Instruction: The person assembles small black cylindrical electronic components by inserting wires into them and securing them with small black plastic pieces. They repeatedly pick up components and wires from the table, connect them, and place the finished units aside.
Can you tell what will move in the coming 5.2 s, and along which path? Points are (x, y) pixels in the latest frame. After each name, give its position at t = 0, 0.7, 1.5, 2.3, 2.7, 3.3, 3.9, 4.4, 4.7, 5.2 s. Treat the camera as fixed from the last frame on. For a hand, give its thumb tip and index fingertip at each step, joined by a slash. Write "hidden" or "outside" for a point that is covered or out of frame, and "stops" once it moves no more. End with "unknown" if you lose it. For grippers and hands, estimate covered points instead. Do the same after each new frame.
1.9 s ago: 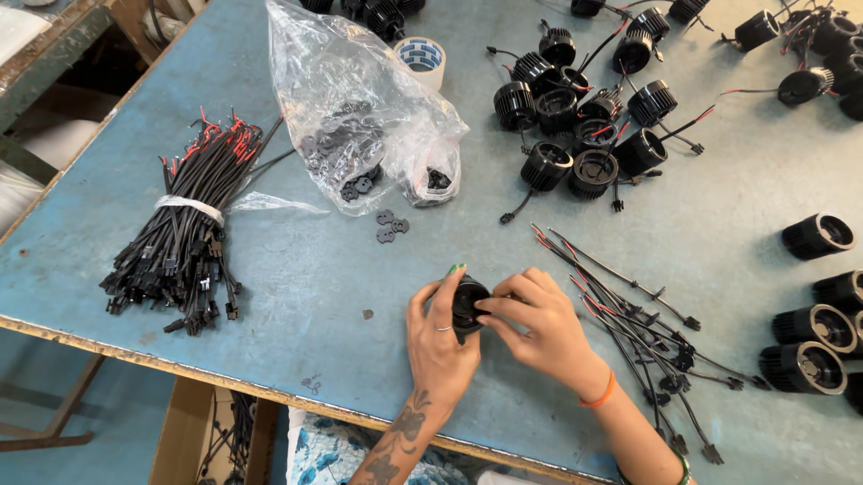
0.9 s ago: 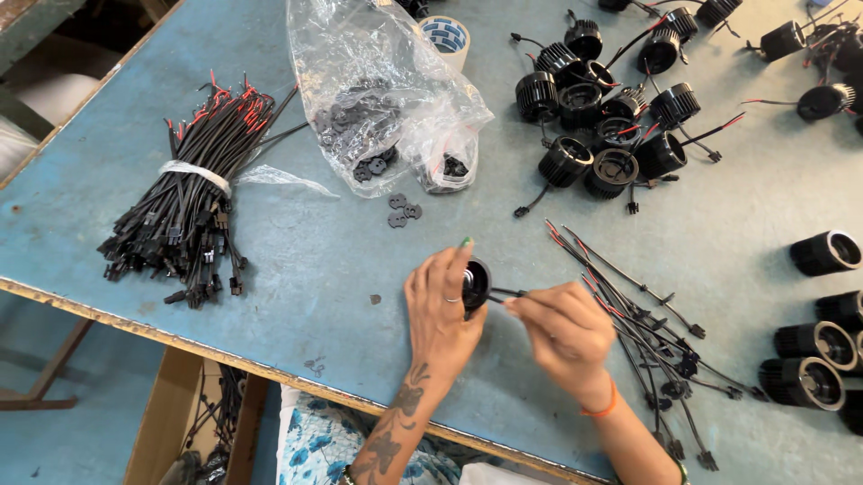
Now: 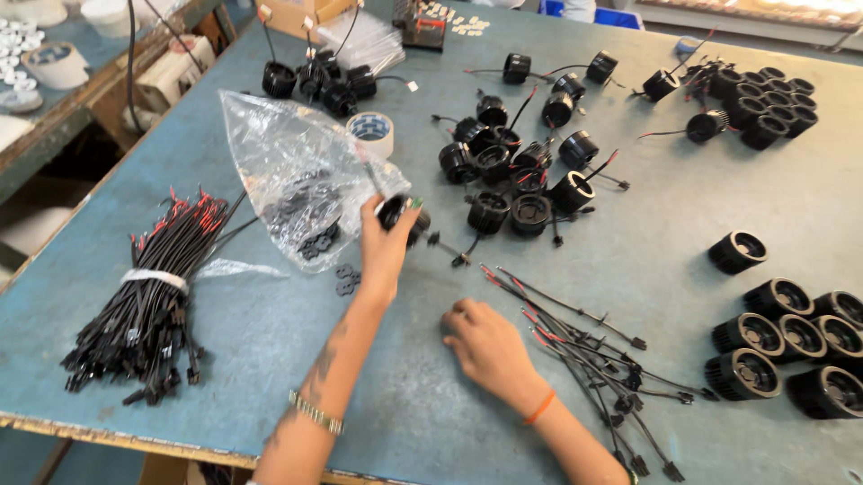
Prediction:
black finned cylindrical housing with cable: (402, 218) (435, 186) (416, 183) stops
black finned cylindrical housing with cable: (458, 163) (458, 163) (456, 156) (440, 159) (439, 160) (442, 158) (435, 116) (470, 276) (452, 278) (448, 286)
left hand: (417, 212)/(389, 194) (455, 171)/(417, 137) (470, 177)/(472, 172) (427, 168)/(419, 142) (424, 167)/(417, 141) (440, 178)/(458, 140) (445, 118)/(421, 116) (462, 287)/(450, 282) (447, 287)/(435, 286) (448, 297)/(432, 295)
right hand: (447, 339)/(445, 319) (449, 341)/(446, 324) (447, 340)/(444, 323) (446, 339)/(443, 322) (445, 339)/(441, 321) (444, 339)/(442, 323) (450, 332)/(446, 316) (481, 300)/(494, 280) (469, 312)/(474, 289) (461, 316)/(474, 297)

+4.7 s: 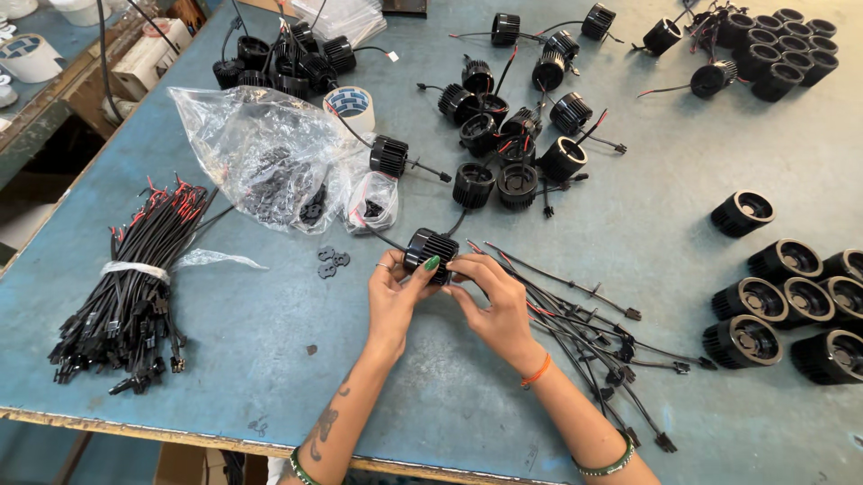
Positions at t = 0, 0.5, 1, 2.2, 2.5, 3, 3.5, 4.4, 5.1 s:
black finned cylindrical housing with cable: (388, 155) (388, 155) (388, 155) (388, 155) (388, 155) (388, 155) (403, 146) (403, 129) (403, 129)
black finned cylindrical housing with cable: (430, 255) (428, 263) (425, 268) (407, 240) (409, 126) (440, 135) stops
black finned cylindrical housing: (740, 342) (740, 342) (740, 342) (740, 342) (740, 342) (740, 342) (740, 342) (739, 347) (721, 321)
left hand: (427, 264)/(417, 264) (430, 274)/(415, 273) (426, 280)/(411, 278) (395, 250)/(393, 237) (421, 132)/(391, 126) (435, 113)/(419, 103) (423, 137)/(400, 111) (719, 380)/(747, 359) (721, 310)/(707, 300)
right hand: (448, 289)/(452, 265) (441, 294)/(452, 273) (444, 299)/(452, 279) (424, 317)/(417, 291) (436, 307)/(436, 258) (433, 314)/(424, 289) (432, 316)/(422, 288) (512, 270)/(514, 262) (493, 274)/(481, 256)

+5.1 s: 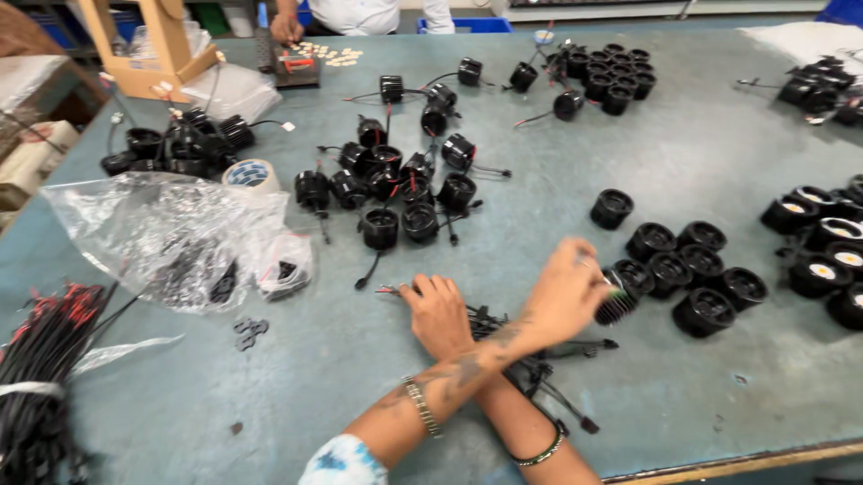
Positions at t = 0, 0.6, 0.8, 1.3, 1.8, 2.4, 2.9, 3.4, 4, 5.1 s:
black finned cylindrical housing: (611, 298) (301, 332) (305, 335) (308, 337) (304, 337) (316, 340) (320, 338) (316, 333) (319, 338) (331, 339)
black cable with red tips and connector: (421, 295) (390, 313) (377, 337) (377, 332) (377, 330) (376, 332) (369, 333) (356, 320) (358, 329) (361, 330)
left hand: (605, 288)/(594, 282) (270, 323)/(308, 310) (276, 328)/(294, 321) (281, 329)/(296, 325) (277, 330)/(291, 325) (292, 332)/(303, 328) (299, 334)/(311, 329) (298, 331)/(305, 329) (314, 339)/(296, 329) (334, 348)/(330, 315)
right hand: (415, 303)/(401, 288) (372, 317)/(363, 308) (351, 343)/(336, 336) (357, 337)/(339, 329) (367, 337)/(340, 330) (364, 339)/(340, 330) (349, 338)/(339, 324) (350, 338)/(351, 319) (362, 334)/(359, 330) (363, 334)/(359, 328)

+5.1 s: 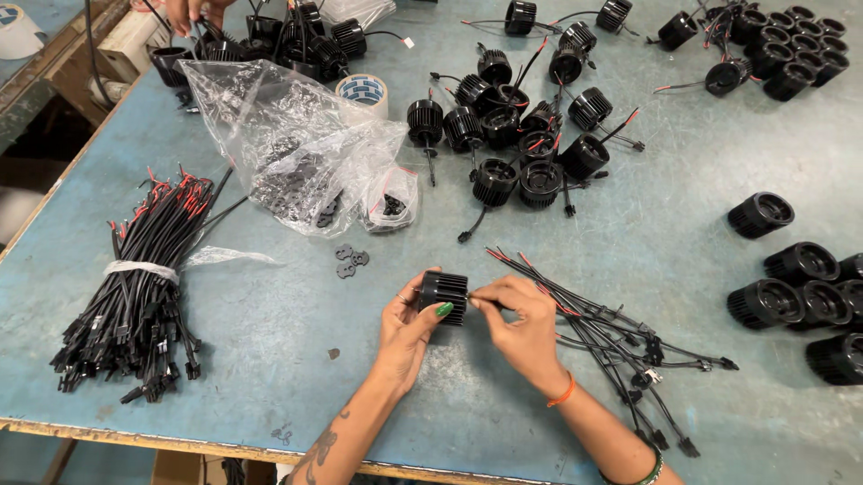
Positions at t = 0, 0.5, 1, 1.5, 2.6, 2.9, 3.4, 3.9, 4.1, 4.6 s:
black finned cylindrical housing: (442, 298) (462, 316) (469, 319) (472, 313) (471, 303) (450, 301) (439, 179) (462, 150) (454, 148) (463, 118)
black cable with red tips and connector: (476, 298) (475, 304) (465, 308) (467, 310) (489, 299) (473, 281) (463, 218) (452, 139) (443, 133) hidden
left hand: (443, 307)/(438, 271) (482, 337)/(443, 273) (476, 339)/(455, 270) (472, 322)/(461, 264) (469, 317)/(451, 259) (459, 309)/(420, 258) (461, 178)/(403, 142) (471, 152)/(433, 107) (455, 149)/(417, 111) (482, 111)/(425, 87)
right hand: (478, 302)/(476, 295) (490, 297)/(484, 286) (469, 314)/(464, 304) (478, 313)/(469, 305) (516, 300)/(522, 290) (507, 284)/(514, 259) (494, 290)/(496, 267) stops

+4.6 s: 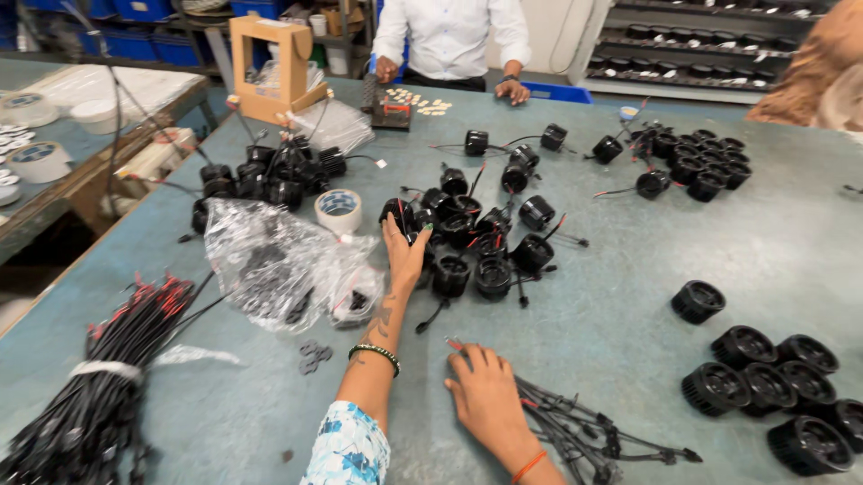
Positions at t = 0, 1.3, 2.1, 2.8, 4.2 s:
black finned cylindrical housing with cable: (396, 216) (419, 191) stops
black finned cylindrical housing: (715, 388) (715, 388) (500, 373) (367, 445) (299, 429)
black cable with red tips and connector: hidden hidden hidden (518, 393) (371, 432)
left hand: (434, 218)/(385, 199) (357, 406)/(358, 373) (358, 454)/(357, 419) (397, 471)/(378, 402) (283, 414)/(322, 391)
right hand: (449, 384)/(452, 359) (489, 348)/(492, 348) (484, 399)/(504, 347) (495, 381)/(501, 380) (356, 436)/(345, 423)

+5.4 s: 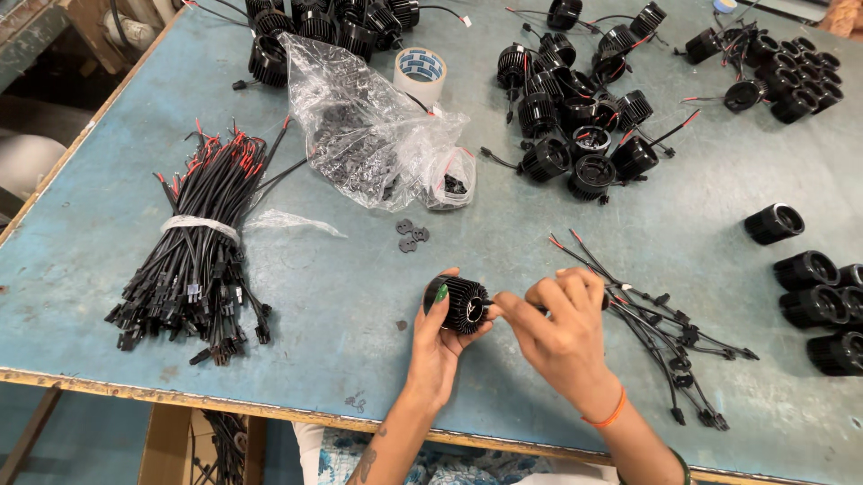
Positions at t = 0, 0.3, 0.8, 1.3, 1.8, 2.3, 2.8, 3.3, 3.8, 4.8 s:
black finned cylindrical housing: (457, 304) (456, 302) (457, 303) (454, 300) (457, 299) (461, 302) (480, 312) (494, 321) (513, 324) (501, 320)
black cable with red tips and connector: (546, 309) (530, 298) (524, 304) (509, 300) (523, 298) (519, 300) (473, 256) (479, 248) (485, 258) (553, 296)
left hand: (442, 295)/(455, 273) (445, 296)/(450, 270) (453, 303)/(444, 270) (453, 302)/(436, 270) (463, 305)/(441, 268) (472, 311)/(451, 273) (485, 321)/(479, 282) (490, 330)/(499, 289) (504, 332)/(516, 295) (499, 336)/(497, 281)
right hand: (501, 306)/(504, 299) (506, 301)/(505, 293) (499, 314)/(490, 296) (502, 303)/(499, 293) (506, 313)/(494, 299) (511, 301)/(501, 299) (503, 324)/(505, 310) (508, 317)/(505, 305) (531, 334)/(524, 320) (581, 285)/(585, 276)

